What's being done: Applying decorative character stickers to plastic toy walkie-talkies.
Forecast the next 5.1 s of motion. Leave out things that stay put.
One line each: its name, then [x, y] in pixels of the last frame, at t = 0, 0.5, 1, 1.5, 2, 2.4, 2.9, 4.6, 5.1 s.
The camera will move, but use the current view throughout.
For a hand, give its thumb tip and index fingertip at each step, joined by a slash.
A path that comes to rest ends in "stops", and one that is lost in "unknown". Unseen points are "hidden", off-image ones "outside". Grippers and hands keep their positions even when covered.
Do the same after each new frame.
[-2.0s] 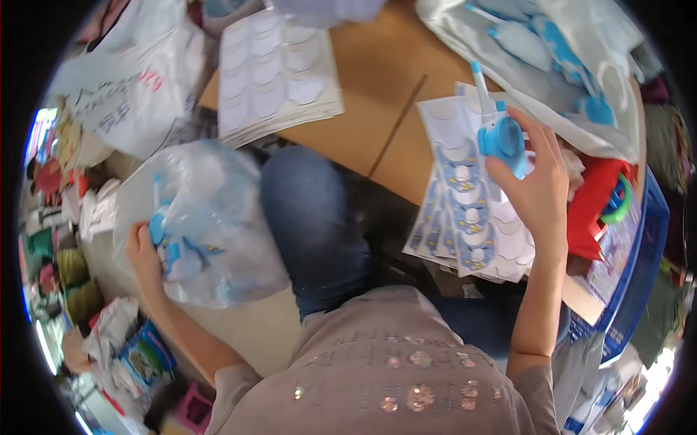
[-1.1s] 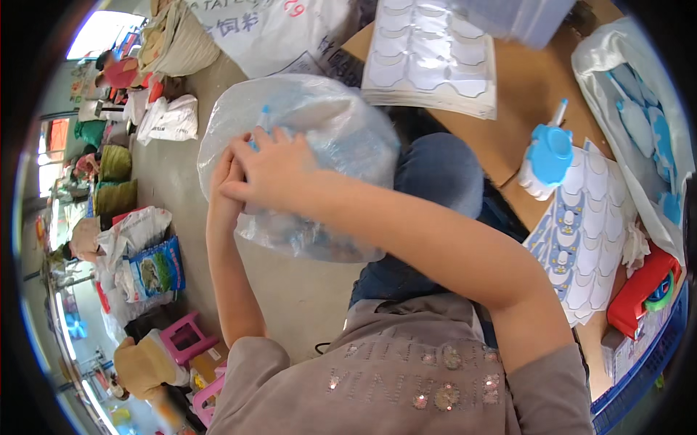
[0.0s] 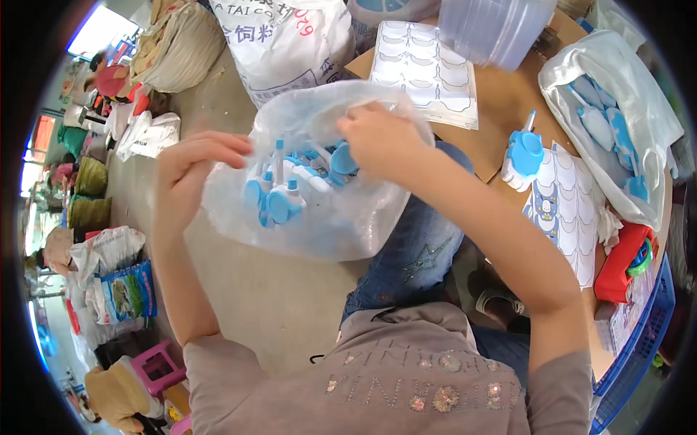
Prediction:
clear plastic bag of toys: [310, 174] [311, 157] [326, 156] [322, 143] stops
character sticker sheet: [566, 212] [566, 212] [566, 212] [566, 212] [567, 248] [565, 243] [570, 243] [558, 235] [555, 237]
left hand: [214, 172]/[236, 167] [316, 190]/[336, 135] [315, 174]/[329, 130] [538, 229]/[563, 209] [536, 200]/[557, 186] [543, 191]/[552, 191] [558, 188]/[554, 190] [536, 239]/[554, 169] [535, 240]/[553, 170]
right hand: [360, 148]/[341, 125] [408, 88]/[382, 51] [450, 88]/[440, 59] [560, 231]/[575, 204] [557, 212]/[566, 199] [557, 211]/[562, 203] [566, 214]/[575, 208] [553, 232]/[564, 215] [575, 219]/[584, 209]

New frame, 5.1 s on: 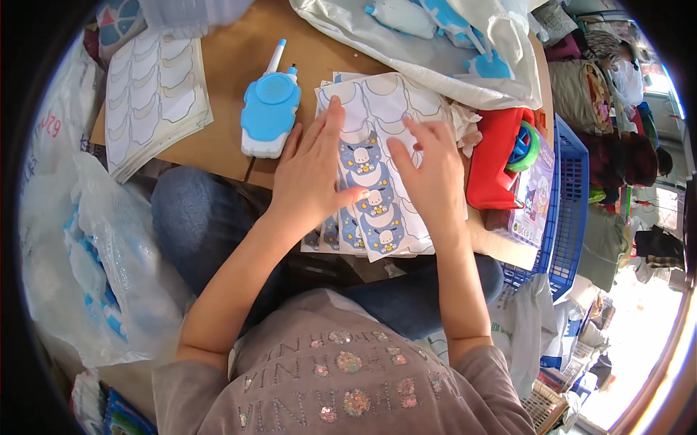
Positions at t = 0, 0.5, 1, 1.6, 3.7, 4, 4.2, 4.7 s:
blue and white toy walkie-talkie: [269, 113] [269, 113] [281, 108] [304, 133] [325, 157] stops
cartoon dog sticker: [362, 158] [362, 159] [360, 142] [358, 120] [332, 178] stops
left hand: [356, 191]/[335, 103] [358, 189]/[333, 99] [313, 152]/[287, 58] [309, 183]/[261, 91] [319, 213]/[282, 112] [319, 214]/[283, 114] [321, 213]/[296, 131] [321, 215]/[307, 155]
right hand: [396, 145]/[406, 126] [376, 149]/[380, 143] [414, 115]/[431, 71] [381, 144]/[385, 124] [349, 171]/[358, 168] stops

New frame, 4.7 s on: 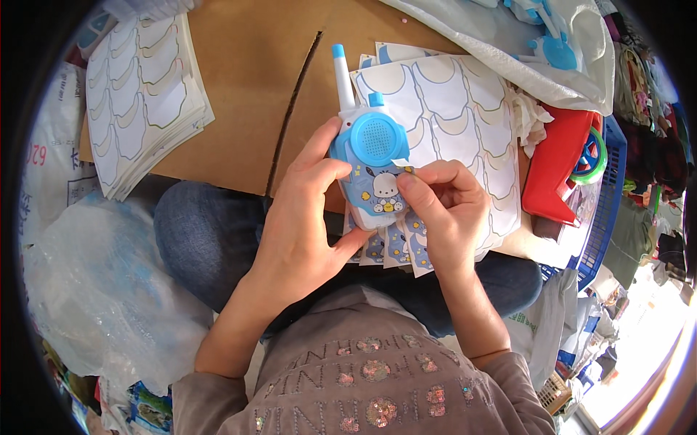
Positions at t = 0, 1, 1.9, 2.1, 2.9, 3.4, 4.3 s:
blue and white toy walkie-talkie: [372, 163] [372, 162] [375, 164] [391, 172] [440, 252] [419, 254] [100, 304]
cartoon dog sticker: [381, 189] [380, 188] [383, 184] [400, 197] [435, 285] [415, 283] hidden
left hand: [363, 227]/[349, 167] [359, 228]/[362, 161] [367, 231]/[350, 159] [373, 239]/[362, 170] [404, 300]/[419, 253] [380, 298]/[407, 237] [91, 305]/[67, 282]
right hand: [405, 182]/[411, 175] [401, 179]/[409, 175] [412, 186]/[418, 178] [432, 199]/[455, 166] [440, 302]/[464, 167] [467, 223]/[449, 197] outside

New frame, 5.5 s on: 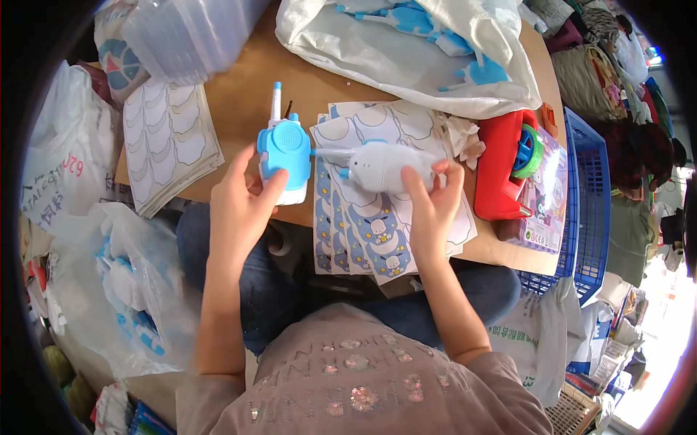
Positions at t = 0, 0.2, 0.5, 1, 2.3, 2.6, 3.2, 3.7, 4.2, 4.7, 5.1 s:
character sticker sheet: [392, 201] [392, 201] [392, 201] [392, 201] [399, 182] [391, 182] stops
blue and white toy walkie-talkie: [390, 167] [430, 164] [343, 136] [325, 135] [325, 135] [325, 135] [325, 135] [325, 135] [332, 136] [358, 208] [358, 212]
cartoon dog sticker: [379, 229] [379, 229] [379, 229] [379, 229] [379, 229] [379, 229] [370, 228] [367, 179] [362, 109] [375, 215] [361, 225]
left hand: [281, 172]/[255, 145] [282, 178]/[255, 151] [276, 179]/[244, 148] [334, 240]/[340, 222] [371, 224]/[370, 167] [373, 238]/[367, 151] [369, 237]/[373, 149] [371, 239]/[370, 156] [328, 179]/[315, 89] [361, 261]/[315, 184] [362, 263]/[310, 186]
right hand: [408, 171]/[439, 164] [420, 183]/[461, 176] [348, 186]/[332, 185] [394, 233]/[400, 190] [388, 188]/[384, 178] [395, 219]/[391, 198] [382, 224]/[383, 213] [424, 186]/[427, 161] [395, 163]/[403, 122] [396, 218]/[404, 212] [379, 228]/[385, 222]

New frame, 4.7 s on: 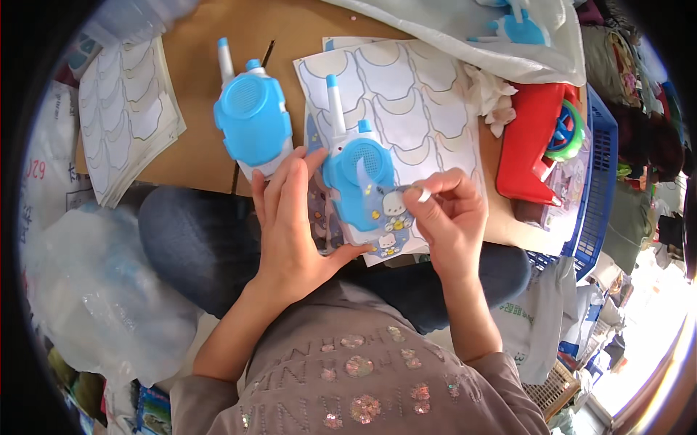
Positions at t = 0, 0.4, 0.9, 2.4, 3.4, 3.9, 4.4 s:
cartoon dog sticker: [390, 207] [367, 213] stops
left hand: [361, 242]/[303, 154] [362, 245]/[296, 157] [363, 244]/[300, 158] [362, 244]/[326, 196] [360, 245]/[325, 203] [360, 245]/[325, 203] unknown
right hand: [410, 198]/[420, 190] [386, 207]/[393, 198] [387, 202]/[394, 195] [382, 202]/[390, 195] [380, 202]/[389, 196] unknown

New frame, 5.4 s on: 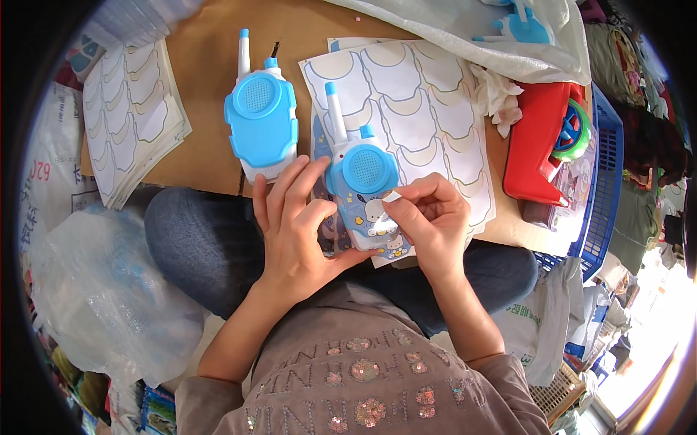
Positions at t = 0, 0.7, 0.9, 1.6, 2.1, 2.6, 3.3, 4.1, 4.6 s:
blue and white toy walkie-talkie: hidden [365, 190] [365, 190] [366, 189] [366, 189] [366, 188] [366, 190] [371, 175] [373, 173]
cartoon dog sticker: [372, 214] [374, 214] [373, 214] [374, 213] [374, 213] [375, 213] [373, 217] [376, 194] [375, 193]
right hand: [390, 203]/[398, 196] [389, 202]/[398, 196] [389, 202]/[398, 196] [388, 201]/[400, 195] [389, 200]/[398, 196] [388, 196]/[397, 196] [381, 201]/[396, 192] [400, 203]/[438, 144] [394, 188]/[420, 137]

